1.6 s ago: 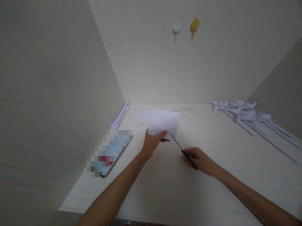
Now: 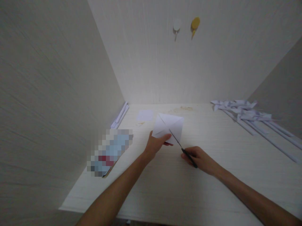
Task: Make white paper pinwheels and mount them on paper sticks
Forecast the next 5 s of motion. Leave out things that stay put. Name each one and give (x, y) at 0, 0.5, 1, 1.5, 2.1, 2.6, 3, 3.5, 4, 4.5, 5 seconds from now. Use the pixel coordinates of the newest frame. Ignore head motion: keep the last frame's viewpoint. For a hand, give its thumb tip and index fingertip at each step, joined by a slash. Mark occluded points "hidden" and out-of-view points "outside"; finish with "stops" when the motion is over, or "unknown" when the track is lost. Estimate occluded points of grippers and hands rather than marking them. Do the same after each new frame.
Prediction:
creased white paper square: (168, 128) (168, 129) (168, 128) (158, 122) (166, 128) (178, 139) (177, 140) (178, 139) (176, 134) (167, 128) (168, 128)
black-handled scissors: (184, 150) (183, 150) (183, 150) (182, 150) (200, 129) (200, 134) (197, 135) (196, 134) (199, 131) (188, 140) (189, 141)
left hand: (172, 135)/(170, 135) (172, 135)/(171, 135) (172, 134)/(170, 134) (163, 129)/(161, 128) (168, 135)/(166, 138) (177, 143)/(176, 142) (176, 139)/(175, 137) (176, 138)/(175, 135) (182, 144)/(180, 140) (174, 135)/(173, 137) (176, 136)/(174, 137)
right hand: (179, 156)/(190, 161) (179, 156)/(190, 161) (179, 156)/(190, 161) (178, 157)/(188, 161) (194, 135)/(197, 138) (189, 139)/(193, 143) (188, 140)/(192, 143) (187, 139)/(191, 143) (188, 135)/(188, 137) (176, 148)/(178, 145) (177, 147)/(179, 146)

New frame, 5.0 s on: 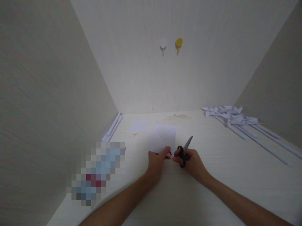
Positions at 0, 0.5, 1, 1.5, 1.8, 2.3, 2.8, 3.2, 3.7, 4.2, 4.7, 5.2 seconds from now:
creased white paper square: (162, 138) (164, 138) (165, 139) (165, 140) (162, 141) (149, 138) (147, 137) (147, 137) (147, 137) (147, 137) (163, 140) (166, 141)
black-handled scissors: (184, 151) (186, 150) (186, 150) (187, 149) (187, 148) (181, 149) (179, 160) (179, 160) (179, 160) (179, 160) (185, 146) (186, 146)
left hand: (170, 147)/(169, 148) (171, 148)/(170, 150) (172, 148)/(171, 149) (173, 149)/(172, 151) (171, 148)/(171, 150) (162, 142)/(164, 143) (159, 140)/(161, 142) (159, 140)/(161, 143) (160, 140)/(161, 143) (159, 140)/(161, 143) (173, 149)/(173, 155) (176, 153)/(177, 158)
right hand: (172, 159)/(175, 158) (172, 158)/(175, 158) (172, 156)/(177, 160) (173, 154)/(177, 158) (173, 153)/(175, 156) (175, 153)/(179, 163) (174, 164)/(187, 174) (174, 165)/(187, 175) (174, 166)/(187, 174) (174, 166)/(187, 174) (178, 150)/(177, 156) (177, 154)/(178, 155)

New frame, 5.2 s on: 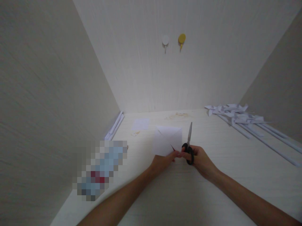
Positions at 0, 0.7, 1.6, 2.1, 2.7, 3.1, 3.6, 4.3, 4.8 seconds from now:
creased white paper square: (168, 139) (169, 139) (168, 141) (168, 140) (169, 140) (167, 139) (169, 139) (168, 136) (164, 135)
black-handled scissors: (188, 145) (189, 145) (189, 145) (190, 145) (189, 145) (190, 144) (191, 141) (203, 138) (186, 149)
left hand: (178, 151)/(179, 157) (176, 151)/(175, 157) (177, 152)/(176, 155) (177, 152)/(176, 156) (177, 151)/(177, 154) (176, 150)/(176, 155) (154, 133)/(167, 136) (172, 143)/(168, 138) (169, 140)/(165, 135)
right hand: (179, 153)/(180, 153) (179, 156)/(181, 153) (179, 157)/(182, 152) (179, 156)/(181, 152) (179, 156)/(181, 152) (179, 156)/(180, 151) (181, 150)/(184, 147) (188, 141)/(190, 138) (174, 158)/(176, 153)

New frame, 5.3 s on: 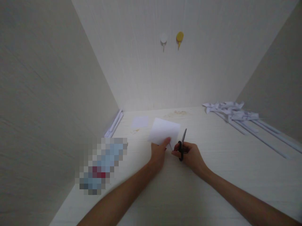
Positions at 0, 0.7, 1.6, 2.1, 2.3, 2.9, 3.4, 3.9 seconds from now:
creased white paper square: (165, 132) (165, 132) (165, 132) (167, 133) (167, 133) (168, 133) (168, 134) (153, 131)
left hand: (170, 138)/(167, 137) (170, 138)/(167, 140) (170, 138)/(168, 136) (171, 139)/(168, 136) (171, 139)/(168, 136) (172, 140)/(170, 138) (174, 144)/(173, 144) (161, 134)/(161, 136)

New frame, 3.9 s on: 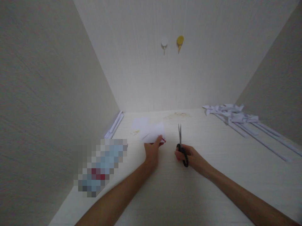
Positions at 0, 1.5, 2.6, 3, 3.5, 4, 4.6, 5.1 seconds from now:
creased white paper square: (153, 132) (150, 134) (167, 135) stops
black-handled scissors: (181, 147) (179, 156) (185, 140) stops
left hand: (162, 136)/(161, 137) (159, 134)/(160, 136) (174, 145)/(173, 149) stops
right hand: (173, 154)/(178, 156) (172, 162)/(185, 168) (178, 146)/(178, 151) (177, 148)/(177, 153) (177, 152)/(175, 152) (176, 151)/(177, 151) stops

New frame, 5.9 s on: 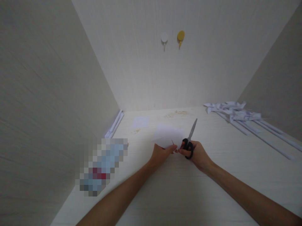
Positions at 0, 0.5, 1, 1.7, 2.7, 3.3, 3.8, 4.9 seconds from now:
black-handled scissors: (189, 140) (189, 140) (188, 140) (198, 134) (191, 141) (190, 144) (190, 144) (188, 143)
right hand: (177, 151)/(179, 150) (177, 151)/(179, 147) (177, 151)/(181, 149) (185, 140)/(185, 137) (177, 147)/(182, 149) (174, 153)/(177, 149) (174, 153)/(177, 149) (176, 148)/(179, 154)

